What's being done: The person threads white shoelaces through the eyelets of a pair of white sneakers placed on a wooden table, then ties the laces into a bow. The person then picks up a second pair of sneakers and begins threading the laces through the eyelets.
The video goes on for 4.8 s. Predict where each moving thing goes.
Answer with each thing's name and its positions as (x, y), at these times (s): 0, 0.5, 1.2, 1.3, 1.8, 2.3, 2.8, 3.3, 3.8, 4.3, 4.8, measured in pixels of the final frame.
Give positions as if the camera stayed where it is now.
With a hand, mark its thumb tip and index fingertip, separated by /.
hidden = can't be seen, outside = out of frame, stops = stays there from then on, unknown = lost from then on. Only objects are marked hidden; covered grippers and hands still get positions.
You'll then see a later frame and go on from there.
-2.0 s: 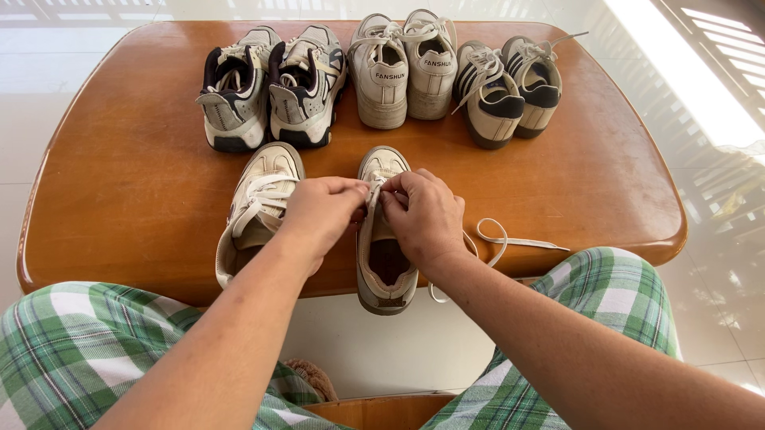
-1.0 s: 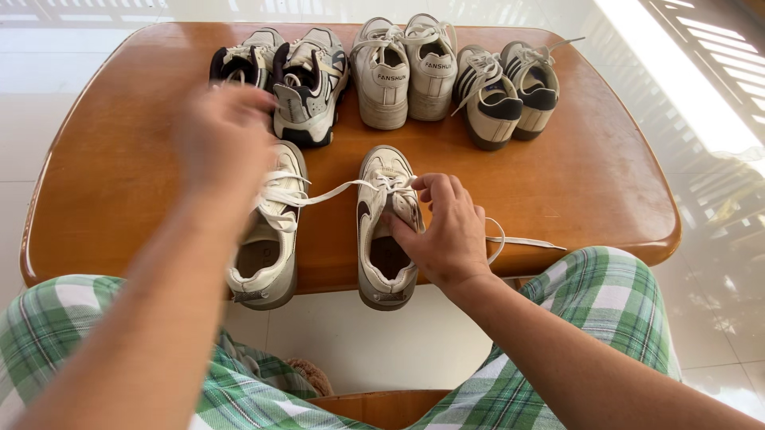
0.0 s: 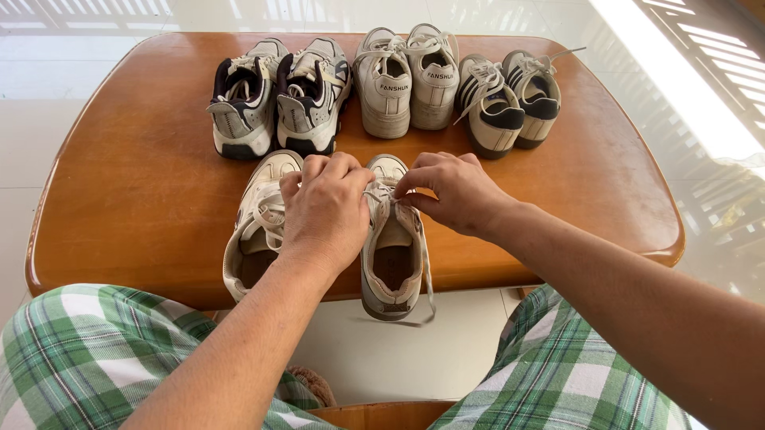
white shoelace: (382, 196) (380, 194) (382, 196) (382, 196) (386, 197) (384, 200) (394, 203) (408, 208) (409, 210) (443, 203) (459, 231)
left hand: (361, 200)/(369, 185) (367, 201)/(365, 199) (370, 192)/(363, 196) (370, 192)/(365, 196) (378, 204)/(376, 204) (368, 202)/(358, 211) (382, 191)/(379, 169) (403, 205)/(396, 212) (401, 214)/(400, 201) (390, 230)/(390, 206) (387, 228)/(376, 186)
right hand: (404, 204)/(400, 200) (393, 205)/(396, 197) (393, 206)/(399, 202) (393, 208)/(397, 203) (394, 210)/(400, 209) (392, 209)/(403, 201) (406, 231)/(415, 219) (427, 225)/(418, 222) (425, 212)/(412, 220) (577, 178)/(566, 172) (624, 193)/(663, 176)

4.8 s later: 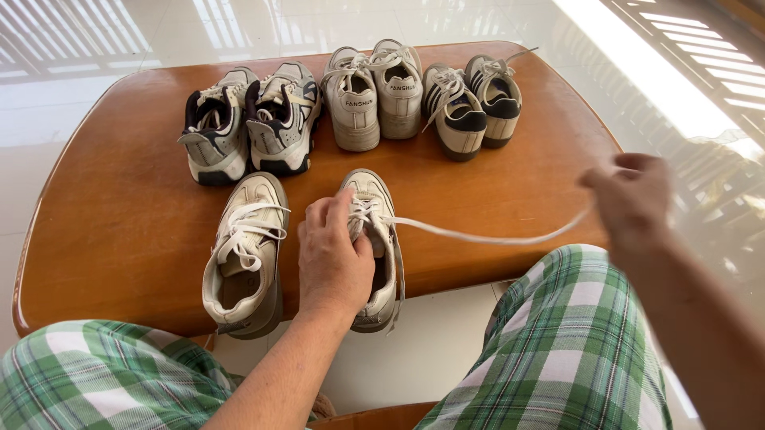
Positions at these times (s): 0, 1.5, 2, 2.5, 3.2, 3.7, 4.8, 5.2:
white shoelace: (436, 231) (404, 232) (395, 181) (401, 245) (406, 248) (369, 210) (348, 215) (350, 213)
left hand: (359, 234)/(346, 195) (358, 237)/(346, 224) (395, 190)/(427, 214) (286, 273)/(297, 274) (363, 200)/(367, 201) (369, 235)/(356, 221) (343, 224)/(357, 223) (344, 223)/(357, 223)
right hand: (584, 180)/(620, 161) (393, 207)/(404, 224) (420, 113)/(408, 120) (484, 170)/(477, 172) (366, 211)/(362, 214) (376, 212)/(381, 214) (355, 212)/(357, 206) (357, 211)/(354, 192)

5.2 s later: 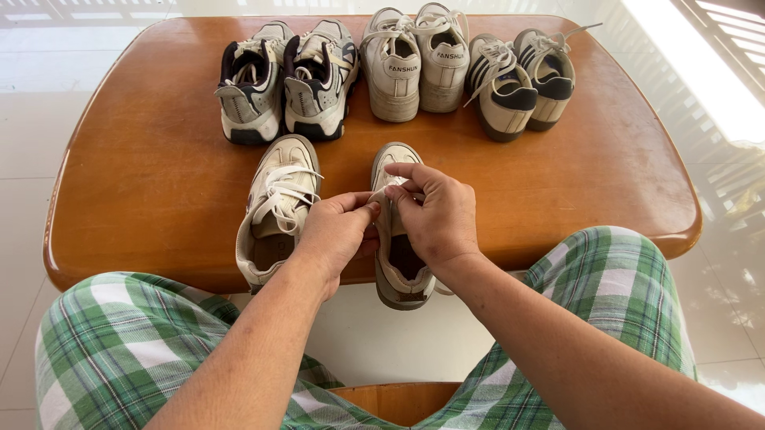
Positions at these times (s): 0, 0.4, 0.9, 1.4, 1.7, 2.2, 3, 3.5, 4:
white sneaker with dark swoosh: (398, 233) (398, 232) (404, 228) (399, 229) (409, 228) (401, 229) (402, 226) (410, 233) (411, 250)
white shoelace: (381, 192) (383, 191) (389, 187) (369, 184) (332, 177) (389, 193) (390, 198) (421, 189) hidden
left hand: (375, 203)/(387, 203) (376, 202)/(388, 201) (377, 192)/(386, 196) (327, 156)/(332, 162) (31, 138)/(50, 128) (354, 174)/(358, 163) (347, 186)/(352, 188) (410, 190)/(409, 189) (427, 216)/(411, 211)
right hand: (390, 190)/(388, 171) (387, 195)/(387, 174) (393, 203)/(414, 124) (392, 210)/(407, 141) (409, 210)/(440, 152) (402, 220)/(431, 177) (416, 219)/(440, 197) (437, 202)/(428, 210) (437, 201)/(427, 210)

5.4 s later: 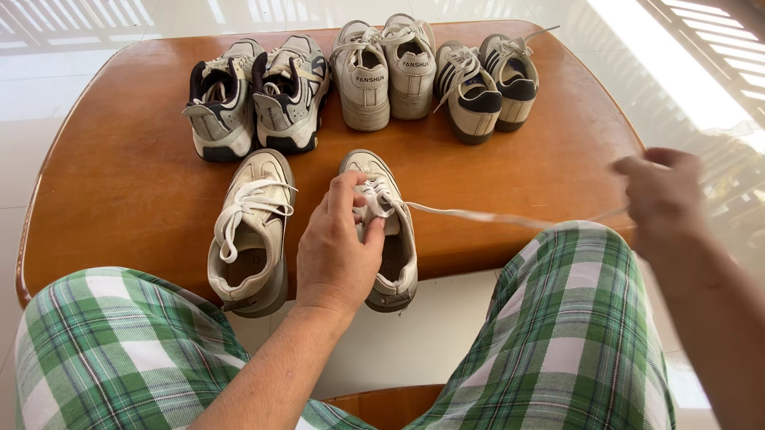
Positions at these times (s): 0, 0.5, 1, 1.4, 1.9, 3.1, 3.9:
white sneaker with dark swoosh: (385, 233) (384, 236) (385, 236) (388, 240) (372, 217) (372, 217) (380, 237)
white shoelace: (442, 213) (413, 204) (380, 192) (416, 238) (458, 153) (421, 229) (376, 200)
left hand: (381, 222)/(362, 179) (377, 214)/(358, 166) (378, 216)/(379, 207) (381, 217)/(385, 210) (447, 173)/(450, 190) (390, 187)/(397, 187) (362, 207)/(370, 215)
right hand: (618, 168)/(645, 160) (429, 198)/(434, 202) (436, 211)/(434, 209) (419, 201)/(422, 227) (474, 125)/(460, 129) (404, 196)/(393, 192) (381, 209)/(377, 185)

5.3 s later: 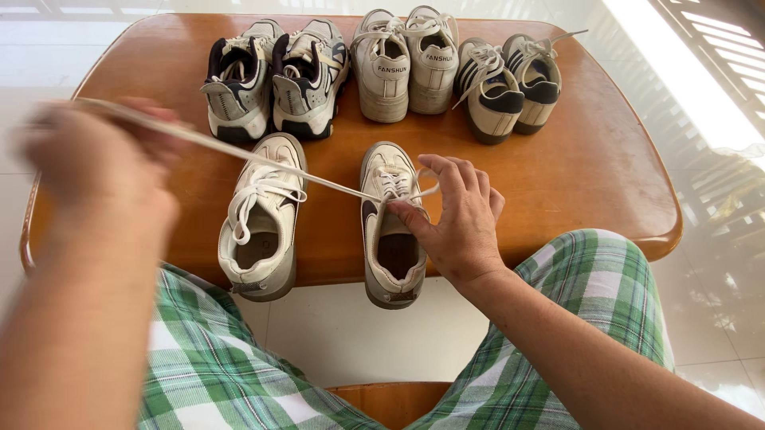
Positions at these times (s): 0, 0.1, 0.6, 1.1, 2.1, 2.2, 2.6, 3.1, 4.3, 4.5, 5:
white shoelace: (329, 184) (313, 188) (381, 197) (360, 218) (388, 192) (387, 192) (384, 198) (383, 199) (380, 209) (388, 204) (391, 180)
left hand: (66, 107)/(97, 104) (5, 89)/(22, 84) (371, 204)/(368, 201) (342, 227)/(333, 252) (378, 205)/(380, 203) (378, 207)/(378, 210) (361, 201)/(365, 223) (375, 197)/(373, 205) (369, 201)/(372, 231) (359, 216)/(358, 248) (318, 105)/(317, 131)
right hand: (393, 208)/(424, 161) (391, 207)/(421, 166) (395, 211)/(422, 173) (416, 221)/(427, 216) (404, 203)/(413, 197) (402, 205)/(408, 194) (396, 207)/(408, 188) (396, 211)/(397, 199) (410, 208)/(419, 209) (434, 202)/(432, 211) (463, 105)/(466, 150)

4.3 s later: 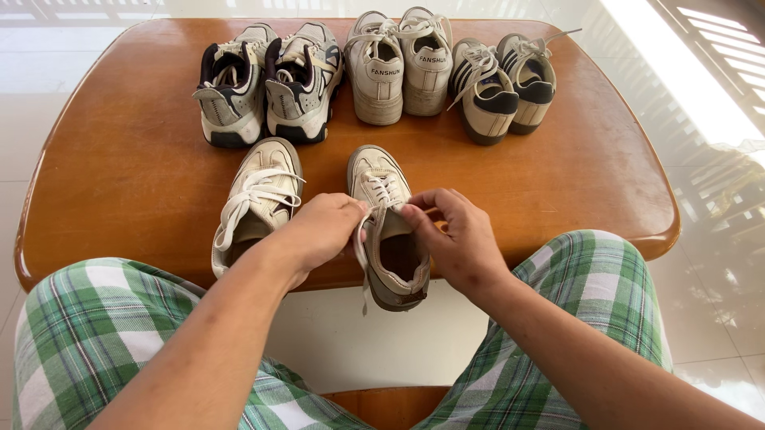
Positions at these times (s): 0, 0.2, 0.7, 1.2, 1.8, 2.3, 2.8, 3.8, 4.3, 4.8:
white shoelace: (377, 211) (385, 206) (385, 183) (409, 127) (416, 172) (427, 163) (421, 152) (390, 189) (389, 201) (387, 201)
left hand: (365, 203)/(369, 233) (355, 219)/(354, 251) (308, 111)/(308, 136) (404, 81)/(414, 80) (383, 163)/(405, 156) (391, 165)/(412, 152) (374, 158)/(388, 153) (198, 90)/(224, 95) (236, 160)/(242, 176) (359, 212)/(354, 218)
right hand: (406, 210)/(415, 211) (430, 204)/(428, 213) (457, 107)/(461, 152) (448, 129)/(427, 152) (440, 153)/(421, 157) (425, 153)/(404, 156) (444, 136)/(434, 148) (557, 180)/(544, 180) (568, 182)/(594, 163) (428, 207)/(431, 207)

